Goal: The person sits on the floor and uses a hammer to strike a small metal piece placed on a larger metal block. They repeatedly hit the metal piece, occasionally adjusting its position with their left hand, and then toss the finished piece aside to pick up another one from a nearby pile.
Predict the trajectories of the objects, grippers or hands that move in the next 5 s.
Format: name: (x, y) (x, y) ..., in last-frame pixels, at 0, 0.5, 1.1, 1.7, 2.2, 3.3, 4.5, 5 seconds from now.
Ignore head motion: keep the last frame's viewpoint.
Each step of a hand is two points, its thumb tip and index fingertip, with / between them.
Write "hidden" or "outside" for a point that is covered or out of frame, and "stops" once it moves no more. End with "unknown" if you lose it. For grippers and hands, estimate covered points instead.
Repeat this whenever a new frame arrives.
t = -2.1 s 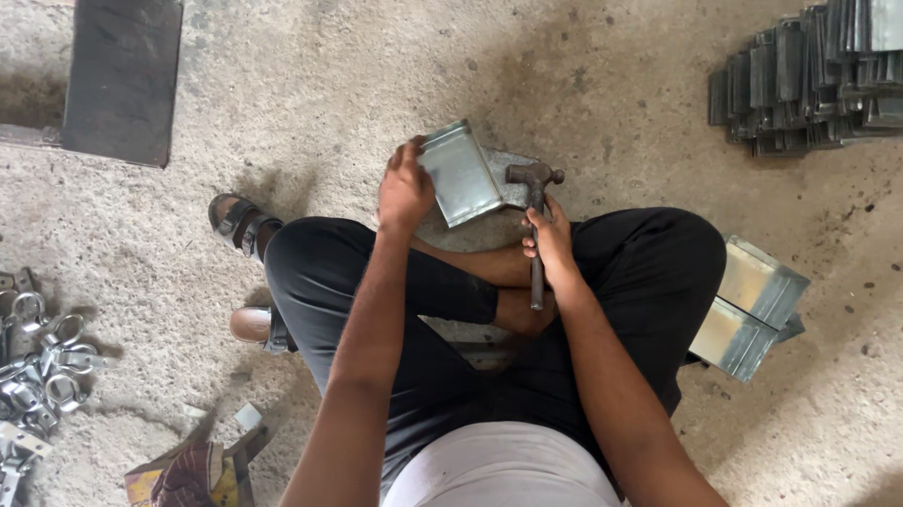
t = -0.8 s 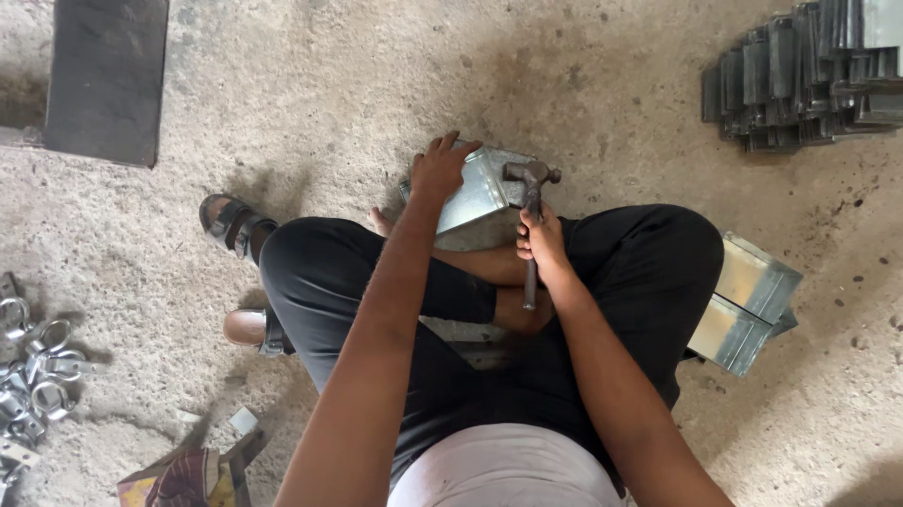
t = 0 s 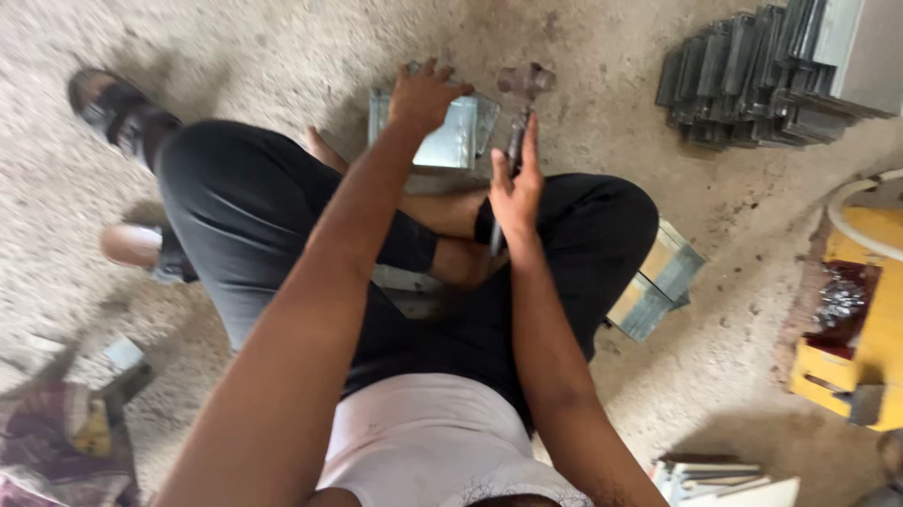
ball-peen hammer: (516, 138) (496, 138) (580, 141) (577, 104) (529, 128) (485, 127) (491, 144) (514, 158)
folded sheet metal tray: (427, 131) (426, 131) (433, 110) (433, 97) (432, 106) (494, 106) (427, 118) (411, 87)
left hand: (441, 99)/(468, 87) (445, 96)/(469, 84) (456, 99)/(463, 74) (458, 91)/(459, 80) (458, 87)/(458, 79) (459, 115)/(438, 69) (407, 100)/(406, 58) (464, 122)/(447, 84)
right hand: (496, 147)/(535, 117) (494, 163)/(502, 117) (555, 171)/(604, 138) (558, 137)/(607, 102) (508, 146)/(533, 107) (452, 155)/(461, 113) (489, 157)/(508, 131) (506, 170)/(523, 154)

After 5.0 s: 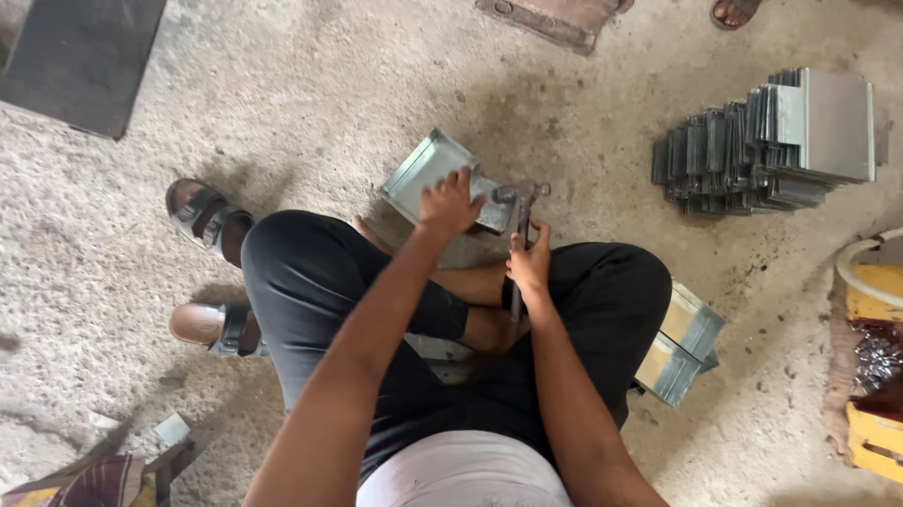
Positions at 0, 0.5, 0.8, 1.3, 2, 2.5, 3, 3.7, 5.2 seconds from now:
ball-peen hammer: (521, 230) (572, 215) (507, 219) (565, 212) (546, 219) (532, 229) (489, 257) (482, 260) (496, 262)
folded sheet metal tray: (427, 176) (481, 163) (485, 161) (444, 180) (451, 173) (445, 235) hidden hidden hidden
folded sheet metal tray: (691, 323) (691, 323) (691, 323) (691, 323) (691, 323) (691, 323) (691, 323) (674, 322) (426, 225)
left hand: (473, 201)/(457, 172) (442, 150)/(452, 168) (445, 153)/(456, 171) (476, 164)/(471, 130) (468, 178)/(463, 154) (424, 223)/(415, 201) (295, 122)/(278, 111) (337, 161)/(341, 152) (416, 197)/(433, 179)
right hand: (513, 237)/(527, 223) (542, 245)/(580, 219) (498, 238)/(504, 214) (541, 256)/(566, 229) (533, 230)/(555, 211) (519, 238)/(538, 218) (484, 267)/(490, 244) (628, 296)/(641, 298) (488, 263)/(508, 233)

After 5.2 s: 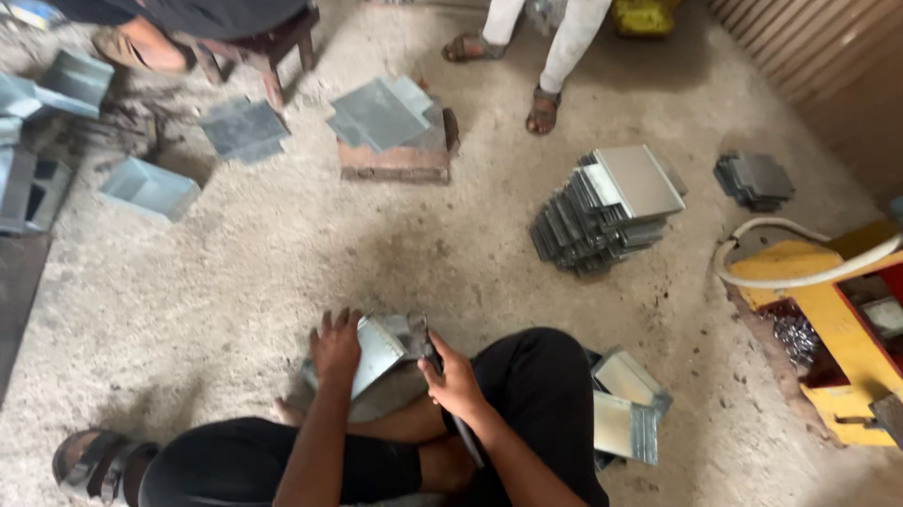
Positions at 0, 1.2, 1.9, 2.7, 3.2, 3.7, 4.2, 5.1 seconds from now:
ball-peen hammer: (436, 366) (454, 331) (452, 321) (398, 307) (407, 294) (476, 328) (469, 305) (466, 328)
folded sheet metal tray: (360, 356) (368, 321) (366, 326) (407, 298) (405, 294) (403, 336) (393, 345) (382, 319)
left hand: (344, 335)/(355, 314) (380, 316)/(387, 295) (385, 314)/(384, 309) (389, 321)/(375, 306) (393, 321)/(375, 303) (373, 325)/(356, 309) (368, 330)/(353, 302) (425, 328)/(405, 312)
right hand: (422, 368)/(431, 335) (437, 331)/(441, 310) (438, 318)/(439, 304) (376, 320)/(374, 301) (385, 311)/(385, 291) (455, 327)/(463, 307) (451, 319)/(460, 296) (453, 332)/(459, 313)

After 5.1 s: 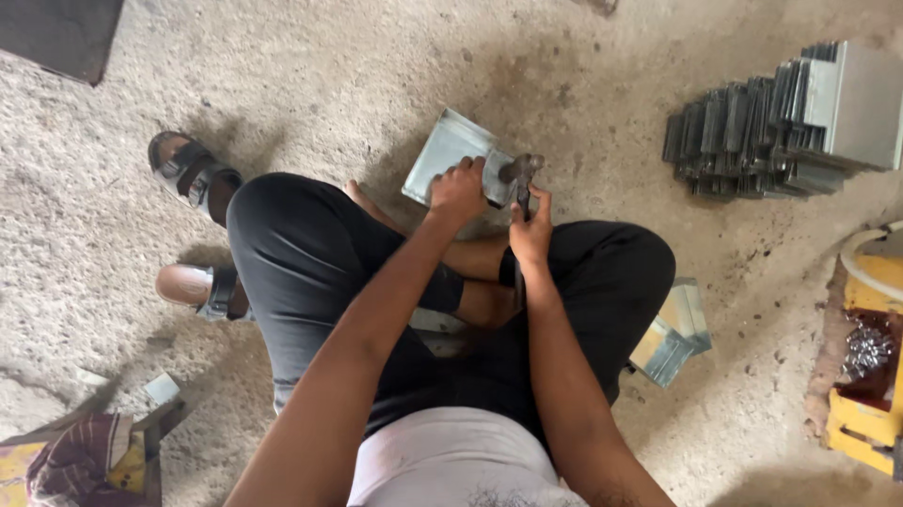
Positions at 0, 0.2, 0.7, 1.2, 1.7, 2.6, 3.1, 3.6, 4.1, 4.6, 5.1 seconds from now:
ball-peen hammer: (522, 206) (532, 211) (568, 217) (555, 249) (513, 213) (517, 213) (507, 190) (524, 212) (568, 184) (527, 207) (510, 160)
folded sheet metal tray: (446, 159) (470, 122) (497, 139) (488, 147) (441, 136) (447, 186) (446, 189) (449, 159) (451, 155) (454, 157) (490, 141)
left hand: (486, 190)/(472, 162) (471, 144)/(473, 133) (451, 132)/(460, 149) (462, 116)/(463, 142) (484, 166)/(460, 142) (449, 156)/(469, 141) (453, 163)/(476, 142) (467, 146)/(486, 127) (475, 154)/(477, 143) (473, 154)/(480, 139) (460, 169)/(446, 135)
right hand: (513, 207)/(528, 191) (523, 213)/(539, 195) (554, 230)/(587, 224) (548, 253)/(563, 231) (502, 215)/(518, 192) (508, 212)/(527, 192) (506, 202)/(507, 170) (512, 209)/(528, 185) (546, 191)/(571, 166) (515, 215)/(530, 191) (495, 186)/(511, 150)

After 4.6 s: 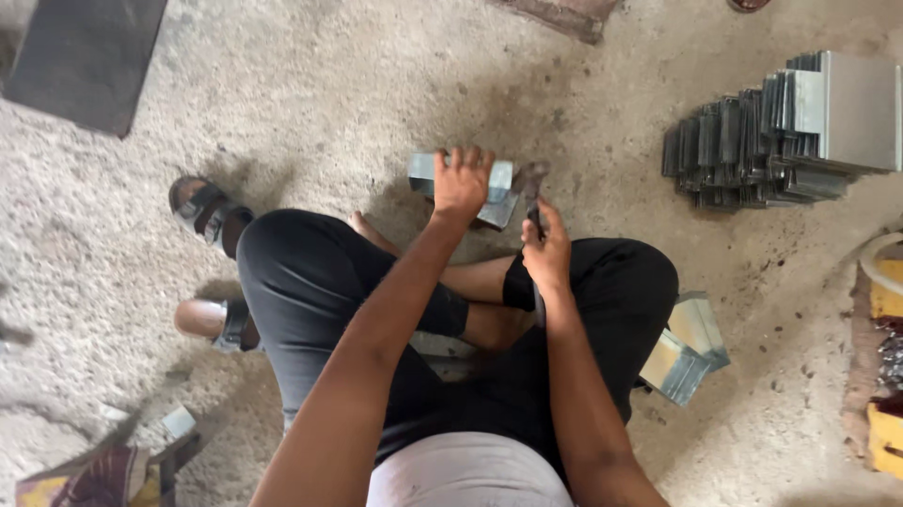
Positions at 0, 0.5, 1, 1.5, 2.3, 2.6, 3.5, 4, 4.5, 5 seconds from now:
ball-peen hammer: (533, 215) (505, 170) (509, 179) (530, 201) (521, 217) (528, 220) (590, 253) (512, 221) (548, 214) (537, 224)
folded sheet metal tray: (460, 173) (494, 156) (491, 169) (450, 184) (457, 187) (462, 179) (517, 168) (518, 167) (495, 142) (464, 165)
left hand: (478, 169)/(483, 154) (467, 184)/(451, 153) (466, 184)/(441, 155) (436, 165)/(421, 133) (432, 166)/(425, 141) (487, 178)/(464, 152) (472, 154)/(477, 177) (474, 157)/(478, 182) (461, 135)/(463, 144) (436, 172)/(423, 156)
right hand: (522, 224)/(535, 200) (495, 195)/(506, 160) (503, 188)/(512, 157) (522, 218)/(531, 196) (519, 216)/(530, 200) (525, 224)/(535, 211) (556, 246)/(564, 237) (523, 240)/(534, 216) (540, 235)/(557, 212) (523, 232)/(543, 212)

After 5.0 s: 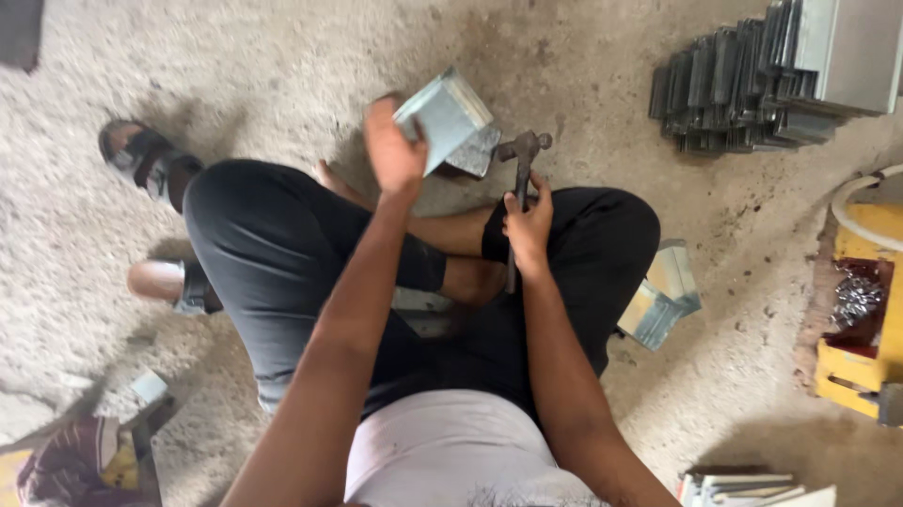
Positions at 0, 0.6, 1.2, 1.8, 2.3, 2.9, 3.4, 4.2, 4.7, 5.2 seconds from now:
ball-peen hammer: (521, 186) (532, 192) (473, 160) (465, 193) (477, 199) (460, 204) stops
folded sheet metal tray: (442, 120) (404, 108) (442, 107) (433, 93) outside hidden hidden hidden hidden hidden
rectangular metal anvil block: (467, 148) (467, 148) (467, 148) (467, 148) (467, 148) (445, 145) (437, 150) (420, 150) (442, 154) (442, 154)
folded sheet metal tray: (648, 315) (648, 315) (648, 315) (648, 315) (648, 315) (648, 315) (648, 315) (648, 315) (648, 315) (671, 230)
left hand: (410, 127)/(395, 109) (394, 112)/(375, 55) (469, 76)/(467, 60) (439, 114)/(435, 59) outside (406, 115)/(398, 93) (397, 131)/(380, 111) (367, 131)/(356, 115) (371, 119)/(366, 101) (422, 143)/(423, 124)
right hand: (506, 195)/(527, 173) (498, 207)/(518, 186) (457, 168)/(462, 152) (461, 191)/(464, 182) (461, 192)/(469, 176) (456, 191)/(466, 163) (458, 187)/(467, 157) (439, 186)/(450, 169) (653, 213)/(662, 211) (652, 231)/(664, 229)

